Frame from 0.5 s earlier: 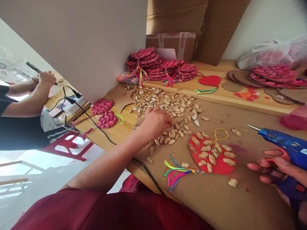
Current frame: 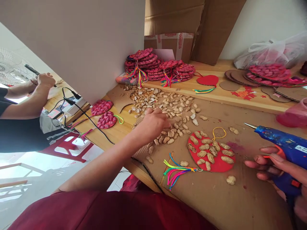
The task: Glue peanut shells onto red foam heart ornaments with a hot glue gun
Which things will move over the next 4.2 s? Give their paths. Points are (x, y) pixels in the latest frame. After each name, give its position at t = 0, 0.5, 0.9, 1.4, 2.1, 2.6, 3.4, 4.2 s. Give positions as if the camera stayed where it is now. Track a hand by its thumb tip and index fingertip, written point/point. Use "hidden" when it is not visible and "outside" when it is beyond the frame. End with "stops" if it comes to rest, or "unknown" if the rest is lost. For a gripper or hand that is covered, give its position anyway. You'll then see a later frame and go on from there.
blue hot glue gun: hidden hidden (302, 156) (303, 156) (296, 155) (295, 156) (288, 159) (300, 158)
peanut shell: hidden hidden hidden hidden hidden hidden (228, 177) (230, 169)
left hand: (167, 126)/(167, 130) (167, 123)/(167, 125) (166, 125)/(166, 127) (227, 163)/(221, 162) (220, 158)/(219, 160) (224, 163)/(221, 162) (223, 173)/(226, 177) (225, 162)/(222, 162)

